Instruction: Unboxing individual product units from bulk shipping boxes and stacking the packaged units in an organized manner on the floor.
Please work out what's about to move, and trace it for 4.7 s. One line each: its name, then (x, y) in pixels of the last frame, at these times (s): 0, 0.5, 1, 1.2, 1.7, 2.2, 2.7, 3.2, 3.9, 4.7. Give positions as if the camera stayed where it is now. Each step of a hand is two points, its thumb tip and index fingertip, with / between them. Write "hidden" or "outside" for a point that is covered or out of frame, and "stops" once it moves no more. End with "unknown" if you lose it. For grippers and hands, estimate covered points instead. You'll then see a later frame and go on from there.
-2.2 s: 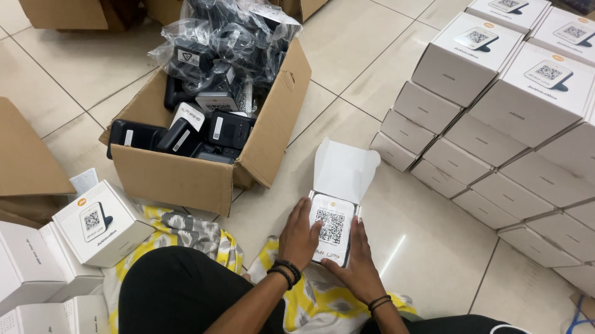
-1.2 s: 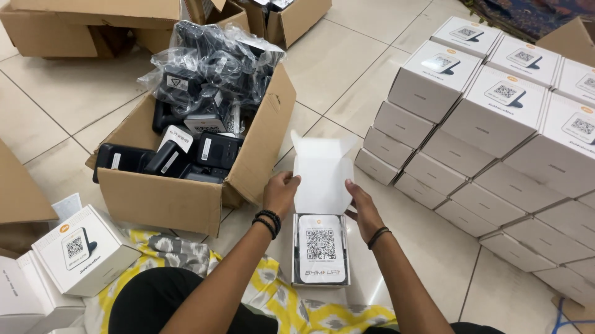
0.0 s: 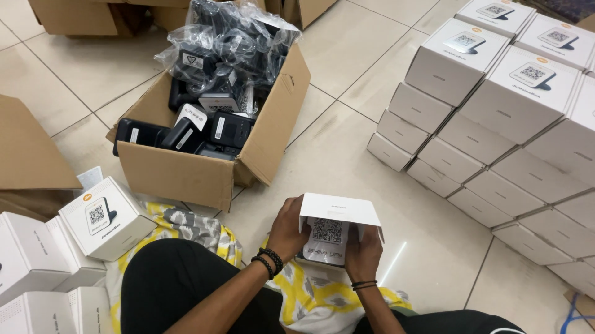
white product box with QR picture: (333, 227) (341, 229) (339, 228) (342, 225) (334, 240) (333, 211) (341, 208) (338, 205) (432, 226) outside
left hand: (306, 227)/(309, 195) (312, 228)/(307, 194) (313, 230)/(307, 195) (308, 235)/(303, 196) (318, 236)/(311, 225) (308, 210)/(308, 213) (306, 203)/(309, 193) (321, 207)/(310, 185) (425, 242)/(415, 212) outside
right hand: (354, 227)/(359, 213) (364, 224)/(368, 213) (358, 226)/(362, 214) (358, 241)/(358, 231) (359, 243)/(348, 232) (367, 231)/(367, 217) (377, 222)/(370, 211) (369, 211)/(368, 192) (463, 246)/(466, 242) outside

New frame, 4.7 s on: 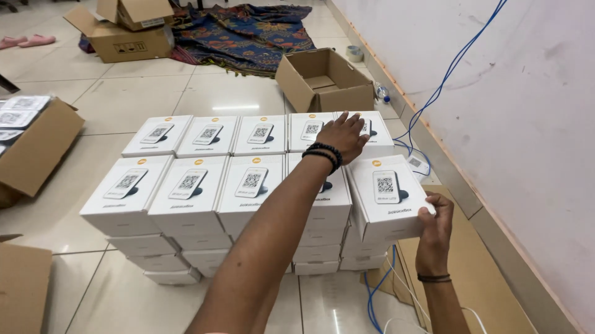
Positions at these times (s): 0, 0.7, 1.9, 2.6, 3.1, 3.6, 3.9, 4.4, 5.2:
white product box with QR picture: (389, 197) (383, 184) (383, 184) (383, 184) (383, 184) (383, 184) hidden hidden hidden
left hand: (365, 135)/(360, 120) (351, 177)/(348, 157) unknown
right hand: (425, 211)/(428, 200) (405, 225)/(441, 203) unknown

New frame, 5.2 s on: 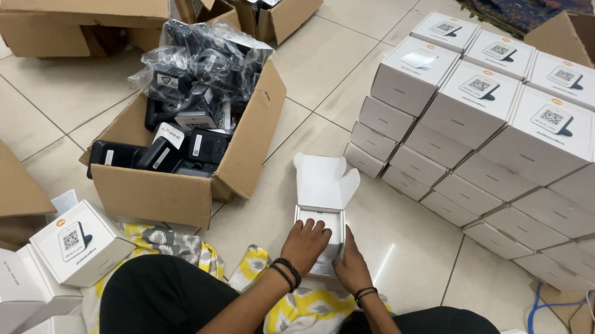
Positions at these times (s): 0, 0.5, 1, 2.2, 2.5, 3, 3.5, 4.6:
white product box with QR picture: (321, 221) (311, 221) (312, 219) (330, 238) (347, 244) (325, 190) stops
cardboard carton of black devices: (186, 139) (185, 140) (184, 134) (170, 141) (166, 137) stops
QR code soundbox in plastic bag: hidden (206, 47) (206, 47) (206, 47) (206, 47) (139, 159) (284, 240) (336, 213)
left hand: (316, 243)/(320, 237) (253, 169)/(255, 159) (210, 187)/(203, 178) (221, 172)/(229, 171) (167, 182)/(178, 184) (159, 152)/(149, 149) (289, 201)/(290, 201) (303, 215)/(316, 235)
right hand: (338, 262)/(348, 224) (324, 241)/(338, 210) (293, 260)/(297, 237) (311, 273)/(308, 252) (325, 266)/(325, 244) (200, 172)/(214, 145) (317, 207)/(305, 208) (330, 264)/(344, 226)

